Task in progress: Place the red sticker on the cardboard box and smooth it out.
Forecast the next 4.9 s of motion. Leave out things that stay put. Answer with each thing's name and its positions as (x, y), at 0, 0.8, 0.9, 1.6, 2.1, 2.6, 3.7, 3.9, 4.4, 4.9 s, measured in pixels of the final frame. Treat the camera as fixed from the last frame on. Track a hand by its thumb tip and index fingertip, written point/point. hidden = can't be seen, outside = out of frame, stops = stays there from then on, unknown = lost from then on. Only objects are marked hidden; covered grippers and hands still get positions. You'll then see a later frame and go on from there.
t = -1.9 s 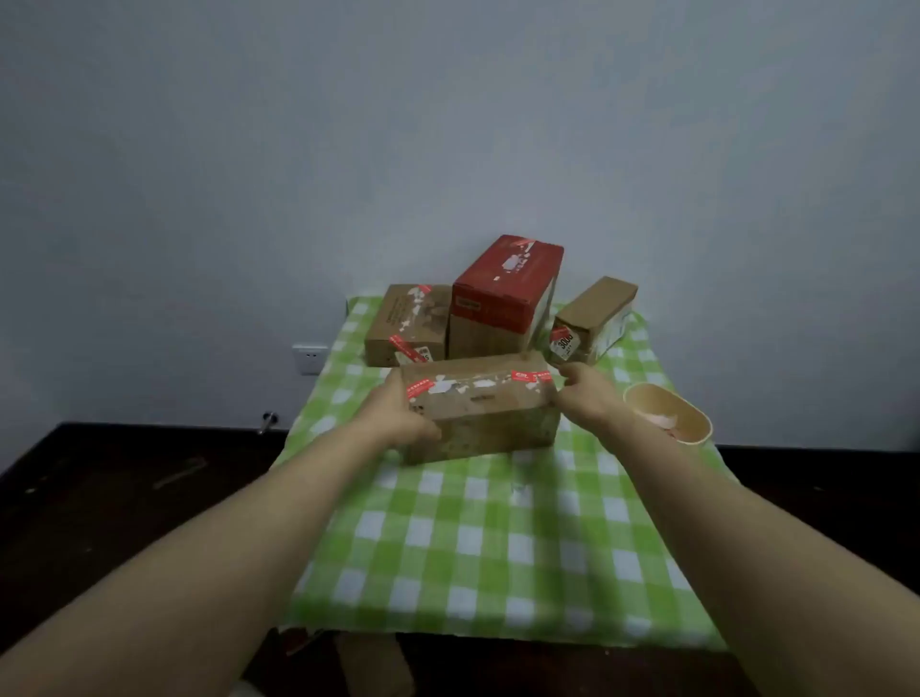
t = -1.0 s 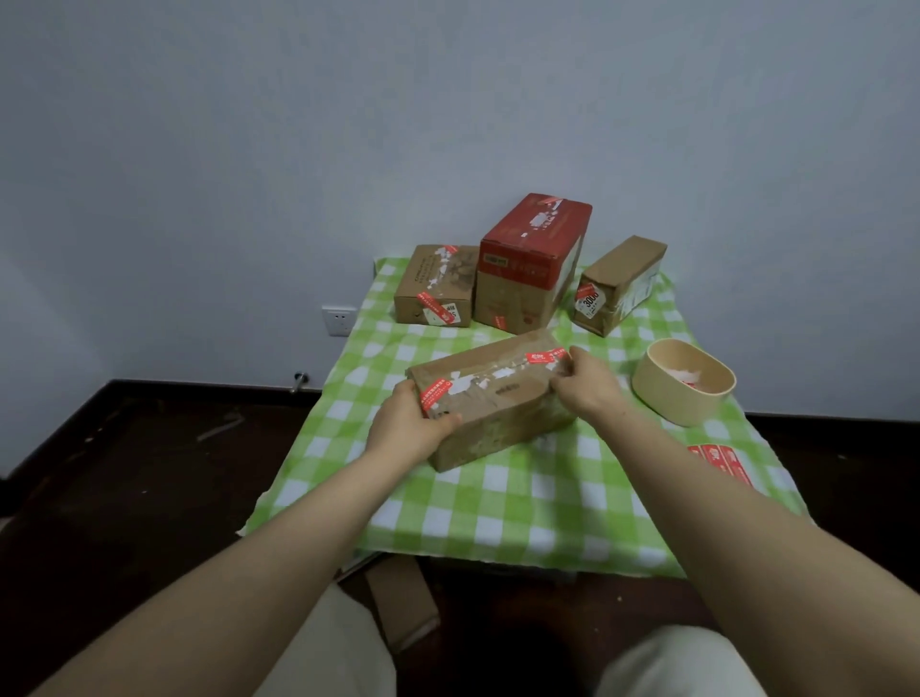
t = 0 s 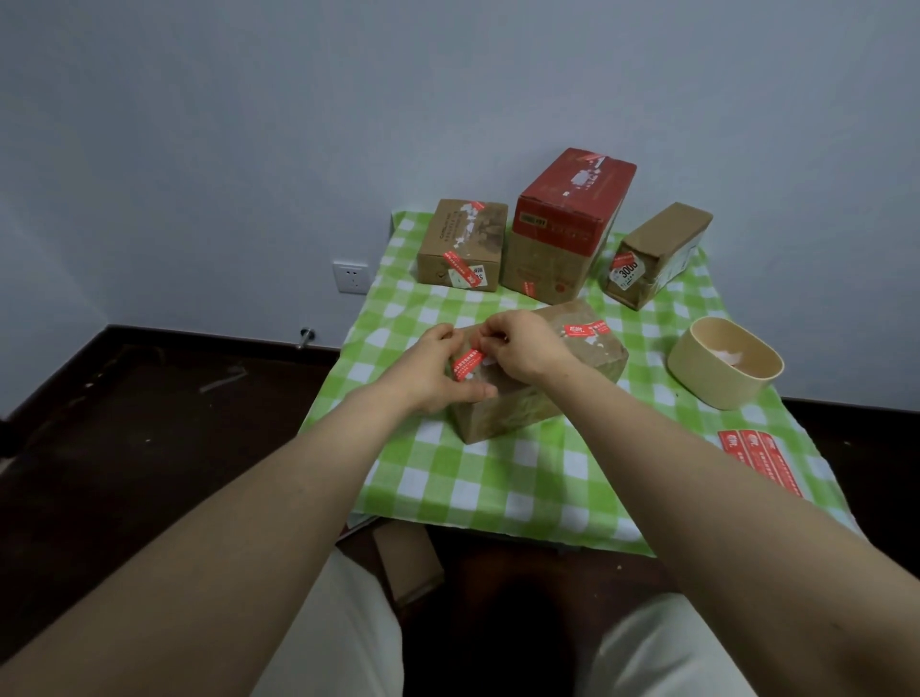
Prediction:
red strip sticker: (467, 364) (466, 364) (467, 362) (466, 365) (464, 366) (467, 363) (462, 358) (463, 353) (444, 353) (439, 369)
left hand: (495, 390)/(464, 325) (495, 391)/(468, 328) (496, 390)/(467, 328) (495, 390)/(464, 329) (494, 389)/(466, 331) (495, 390)/(463, 329) (494, 385)/(438, 328) (490, 358)/(437, 348) (454, 354)/(449, 365) (440, 369)/(439, 369)
right hand: (480, 335)/(476, 339) (482, 335)/(477, 348) (483, 332)/(479, 345) (479, 348)/(474, 344) (472, 344)/(480, 337) (477, 352)/(476, 348) (452, 328)/(469, 335) (459, 327)/(472, 334) (477, 354)/(472, 348) (471, 368)/(472, 334)

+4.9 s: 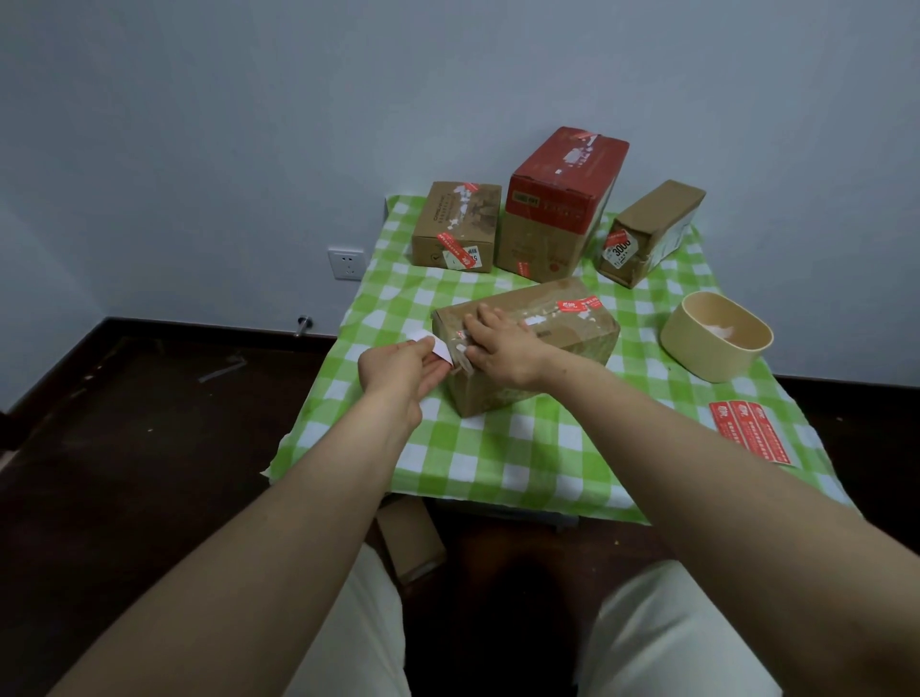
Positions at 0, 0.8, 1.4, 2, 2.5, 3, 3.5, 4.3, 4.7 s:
red strip sticker: (434, 345) (424, 359) (411, 325) (460, 333) (468, 324) (483, 318) (477, 304) (485, 324) (481, 310)
left hand: (436, 345)/(434, 346) (422, 358)/(420, 359) (415, 333)/(408, 326) (468, 333)/(455, 319) (446, 322)/(443, 322) (453, 321)/(452, 321) (449, 306)/(447, 309) (460, 319)/(464, 321) (455, 307)/(451, 305)
right hand: (466, 344)/(467, 312) (466, 346)/(467, 312) (469, 308)/(470, 312) (474, 319)/(471, 311) (497, 323)/(490, 306) (508, 304)/(508, 311) (506, 296)/(509, 306) (511, 310)/(516, 315) (509, 302)/(511, 303)

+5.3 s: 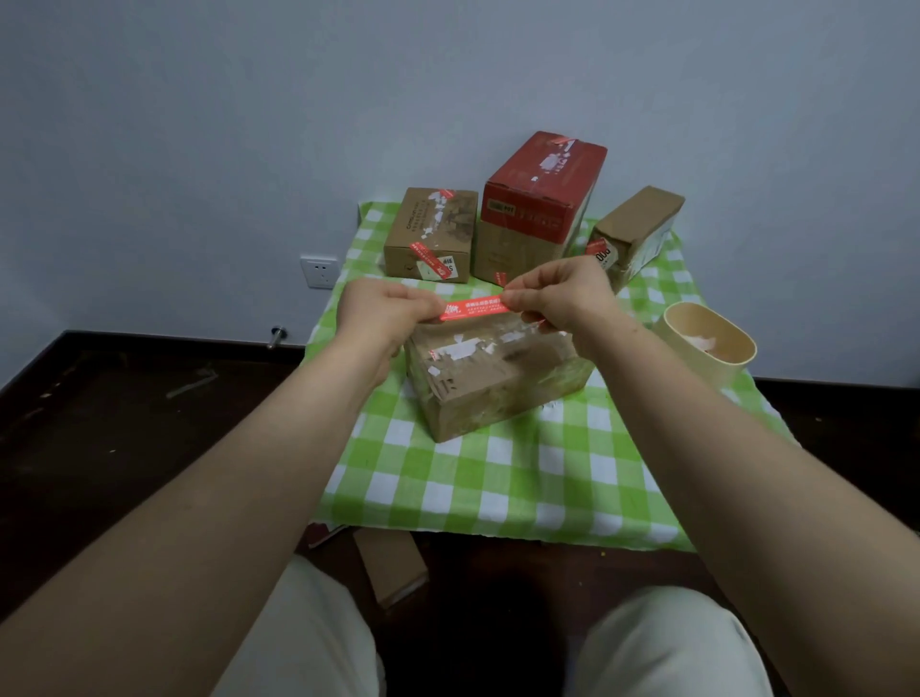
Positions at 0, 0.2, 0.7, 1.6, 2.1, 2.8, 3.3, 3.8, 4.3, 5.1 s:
long brown cardboard box: (497, 371) (497, 371) (497, 371) (497, 371) (497, 371) (497, 371) (497, 371) (497, 371) (497, 371) (438, 392)
red strip sticker: (473, 308) (457, 333) (453, 348) (451, 353) (373, 372) stops
left hand: (449, 301)/(442, 300) (432, 326)/(425, 323) (428, 337)/(424, 341) (424, 343)/(420, 343) (406, 355)/(414, 329) (472, 393)/(453, 330) (474, 398)/(454, 327) (469, 399)/(452, 335) (463, 402)/(441, 337) (368, 372)/(365, 368)
right hand: (502, 300)/(507, 296) (486, 324)/(494, 325) (478, 333)/(484, 341) (476, 334)/(479, 338) (515, 334)/(492, 301) (501, 401)/(473, 326) (498, 405)/(471, 326) (485, 413)/(455, 335) (489, 414)/(450, 340) (528, 400)/(536, 348)

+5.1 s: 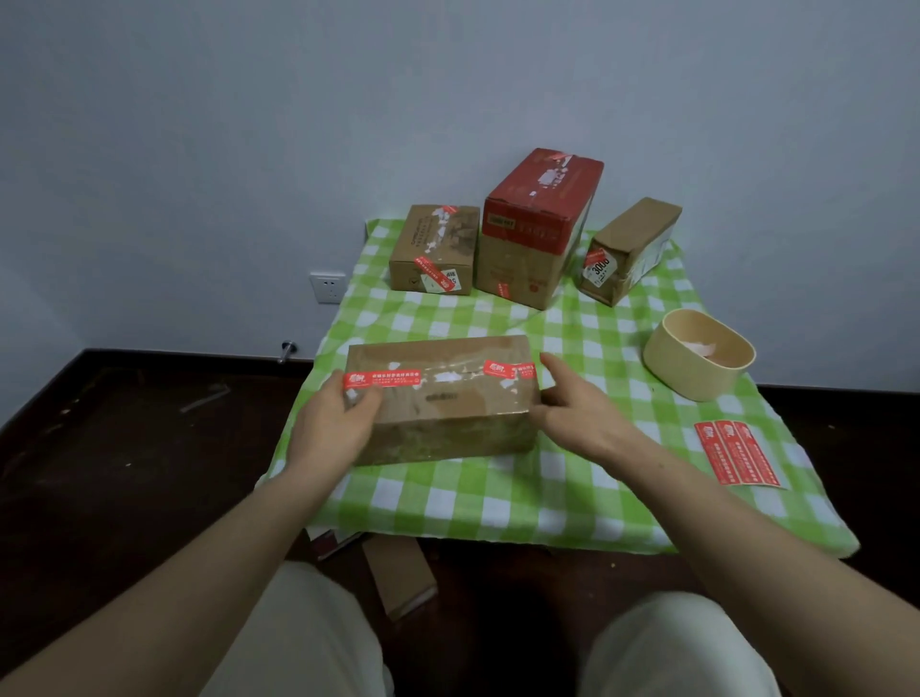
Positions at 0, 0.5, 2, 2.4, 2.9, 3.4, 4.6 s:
torn red sticker: (509, 371) (502, 370) (499, 370) (507, 369) (515, 355) (540, 353) (528, 371)
left hand: (373, 380)/(371, 377) (485, 379)/(464, 336) (485, 380)/(464, 336) (485, 380)/(464, 336) (487, 381)/(465, 338) (556, 362)/(521, 319) (500, 336)/(497, 349)
right hand: (528, 405)/(536, 355) (504, 353)/(496, 350) (495, 353)/(491, 348) (508, 348)/(501, 346) (515, 334)/(512, 339) (548, 357)/(547, 355) (563, 373)/(551, 370)

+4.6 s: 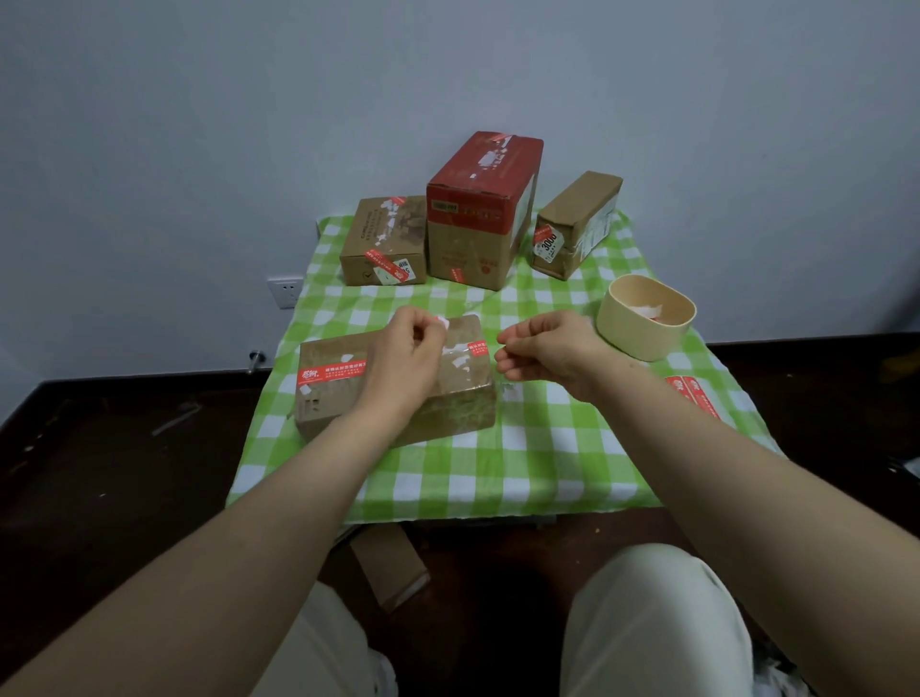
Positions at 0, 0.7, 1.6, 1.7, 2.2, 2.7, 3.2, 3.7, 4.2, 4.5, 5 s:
torn red sticker: (477, 349) (478, 349) (475, 355) (478, 348) (480, 351) (482, 349) (492, 344) (491, 349) (496, 349) stops
left hand: (442, 316)/(442, 330) (459, 353)/(449, 350) (460, 354)/(448, 331) (461, 352)/(450, 325) (460, 352)/(450, 329) (459, 352)/(447, 329) (461, 353)/(448, 331) (462, 353)/(448, 332) (462, 352)/(449, 333) (462, 352)/(449, 331) (458, 352)/(454, 344)
right hand: (511, 347)/(500, 345) (494, 342)/(488, 349) (476, 336)/(466, 340) (479, 332)/(465, 337) (478, 345)/(458, 340) (485, 334)/(476, 337) (500, 336)/(491, 339) (495, 345)/(494, 327) (504, 351)/(502, 331) (509, 358)/(505, 337) (512, 362)/(515, 337)

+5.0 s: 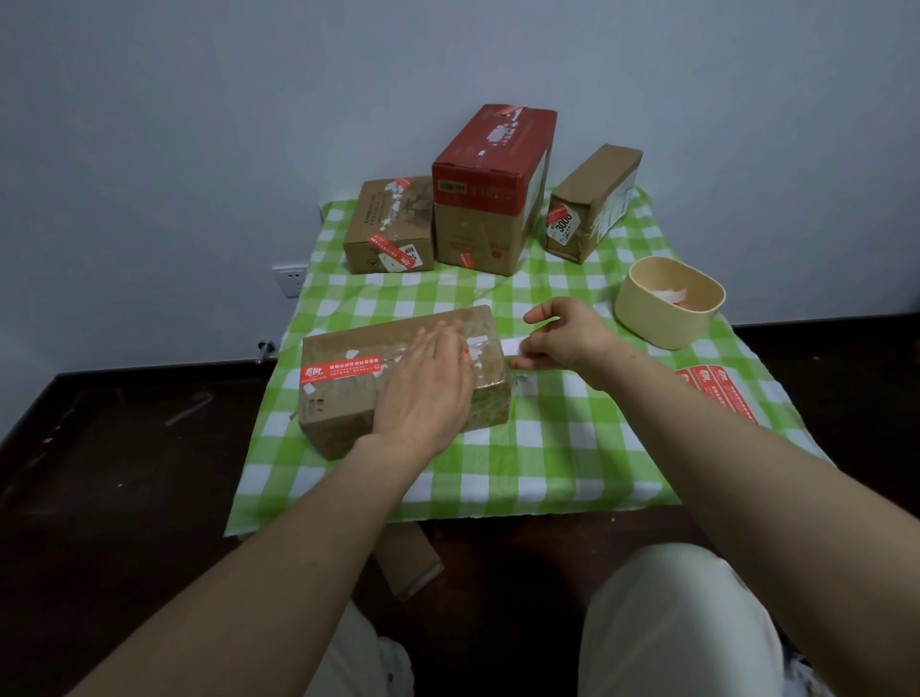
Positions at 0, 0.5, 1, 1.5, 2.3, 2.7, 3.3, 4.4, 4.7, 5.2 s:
torn red sticker: (513, 345) (525, 318) (493, 327) (488, 330) (526, 326) (574, 304) (694, 253) (701, 299) (701, 299) hidden
sheet of red stickers: (717, 391) (717, 391) (717, 391) (717, 391) (717, 391) (717, 391) (717, 391) (730, 407) (701, 394) (613, 391)
left hand: (467, 346)/(463, 336) (467, 324)/(467, 328) (491, 328)/(503, 334) (491, 332)/(499, 332) (518, 316)/(518, 316) (551, 307)/(560, 316) (597, 275)/(609, 287) (621, 356)/(635, 362) (630, 354)/(610, 331) (574, 341)/(575, 341)
right hand: (525, 353)/(528, 326) (533, 319)/(534, 304) (496, 322)/(492, 313) (511, 329)/(485, 315) (535, 322)/(522, 308) (561, 314)/(561, 293) (698, 263)/(675, 254) (691, 410)/(686, 359) (664, 349)/(647, 349) (594, 343)/(590, 342)

